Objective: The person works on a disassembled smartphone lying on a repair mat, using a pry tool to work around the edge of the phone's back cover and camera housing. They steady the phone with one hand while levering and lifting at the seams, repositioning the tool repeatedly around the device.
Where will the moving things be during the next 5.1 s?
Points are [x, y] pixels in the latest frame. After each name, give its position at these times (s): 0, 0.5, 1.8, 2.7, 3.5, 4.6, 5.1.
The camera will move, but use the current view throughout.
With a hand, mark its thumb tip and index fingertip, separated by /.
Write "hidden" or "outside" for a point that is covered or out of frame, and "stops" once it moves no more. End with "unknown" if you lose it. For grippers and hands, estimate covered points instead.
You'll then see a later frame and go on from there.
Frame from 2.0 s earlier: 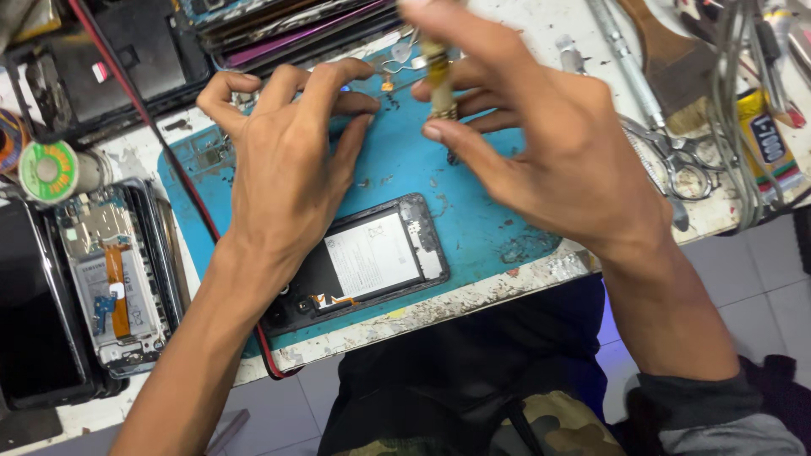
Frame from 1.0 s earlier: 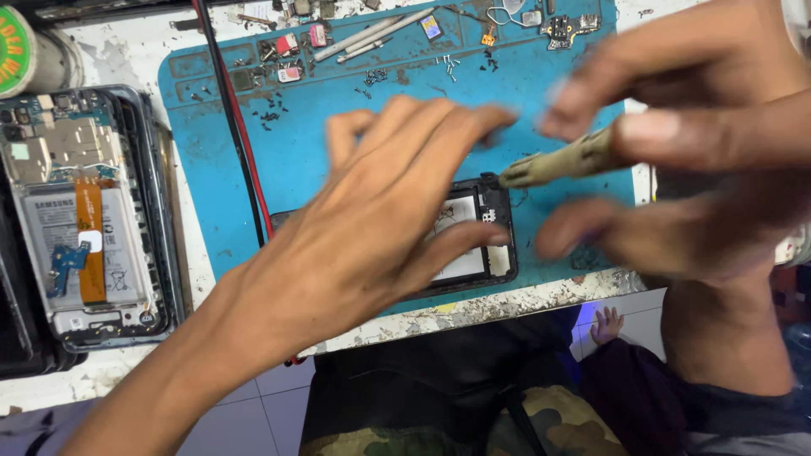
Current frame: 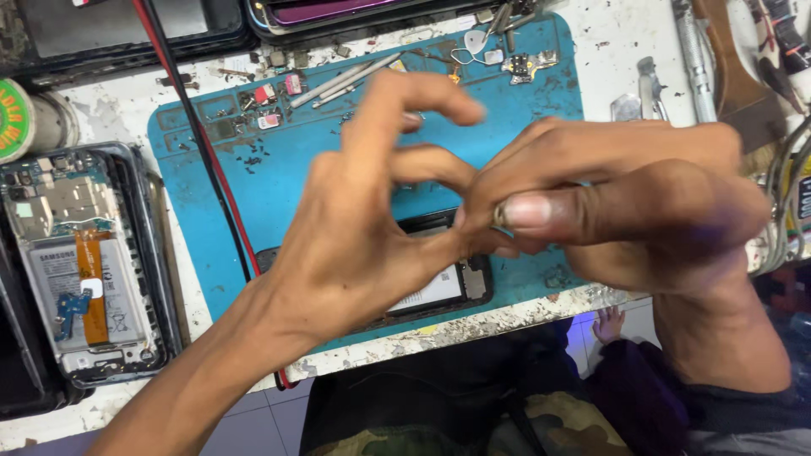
cream and yellow precision screwdriver: [502, 217] [497, 227] [500, 204] [529, 182] [536, 174] [646, 136] [630, 148]
opened black smartphone with white battery: [376, 271] [383, 272] [364, 289] [385, 262] [388, 260] [397, 264] [397, 264]
left hand: [497, 238]/[459, 115] [490, 240]/[428, 106] [498, 271]/[444, 82] [460, 311]/[466, 142] [469, 248]/[445, 132] [433, 197]/[482, 147] [407, 209]/[441, 190]
right hand: [508, 244]/[520, 196] [489, 250]/[496, 225] [503, 214]/[553, 173] [543, 203]/[580, 146] [540, 178]/[589, 114] [631, 142]/[744, 97] [602, 154]/[708, 111]

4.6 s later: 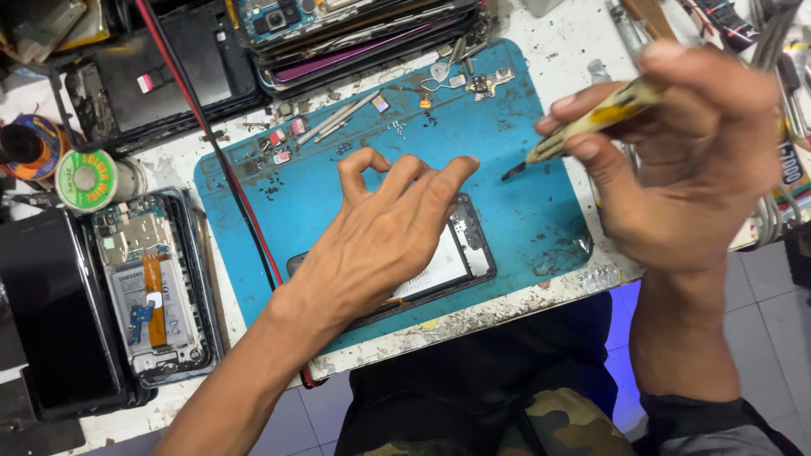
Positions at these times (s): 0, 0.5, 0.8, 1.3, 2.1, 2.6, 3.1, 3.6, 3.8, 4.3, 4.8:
cream and yellow precision screwdriver: [588, 124] [580, 136] [580, 135] [571, 133] [552, 133] [457, 201] [486, 186] [512, 158] [525, 150] [581, 131] [593, 137]
left hand: [428, 208]/[461, 157] [406, 219]/[433, 199] [432, 213]/[435, 191] [436, 208]/[431, 185] [426, 199]/[415, 176] [436, 231]/[430, 203] [444, 231]/[435, 205] [442, 228]/[439, 199] [445, 231]/[443, 209] [417, 164]/[409, 156] [414, 127]/[417, 115]
right hand: [581, 133]/[653, 78] [562, 146]/[631, 94] [561, 143]/[633, 90] [538, 154]/[630, 60] [520, 155]/[634, 44] [482, 226]/[487, 190] [480, 203]/[489, 171] [502, 175]/[544, 103] [507, 165]/[567, 90] [561, 140]/[639, 79] [544, 158]/[653, 76]

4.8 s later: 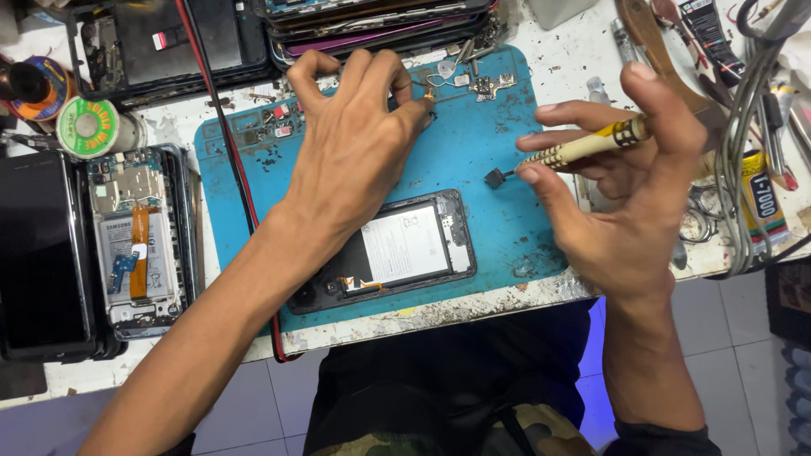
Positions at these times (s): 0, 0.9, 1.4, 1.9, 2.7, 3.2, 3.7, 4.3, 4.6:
cream and yellow precision screwdriver: [578, 149] [541, 189] [497, 279] [502, 268] [489, 263] [506, 253] [500, 247] [502, 245] [496, 242]
left hand: [414, 123]/[419, 112] [428, 214]/[443, 201] [479, 288]/[511, 241] [446, 277]/[496, 264] [479, 289]/[482, 251] [479, 283]/[501, 249] [466, 297]/[465, 203] [463, 283]/[460, 225] [460, 284]/[456, 237]
right hand: [532, 165]/[635, 96] [513, 213]/[588, 148] [488, 319]/[500, 285] [513, 275]/[488, 253] [497, 282]/[463, 251] [544, 290]/[498, 274] [517, 268]/[544, 234] [531, 269]/[533, 240] [504, 263]/[524, 228]

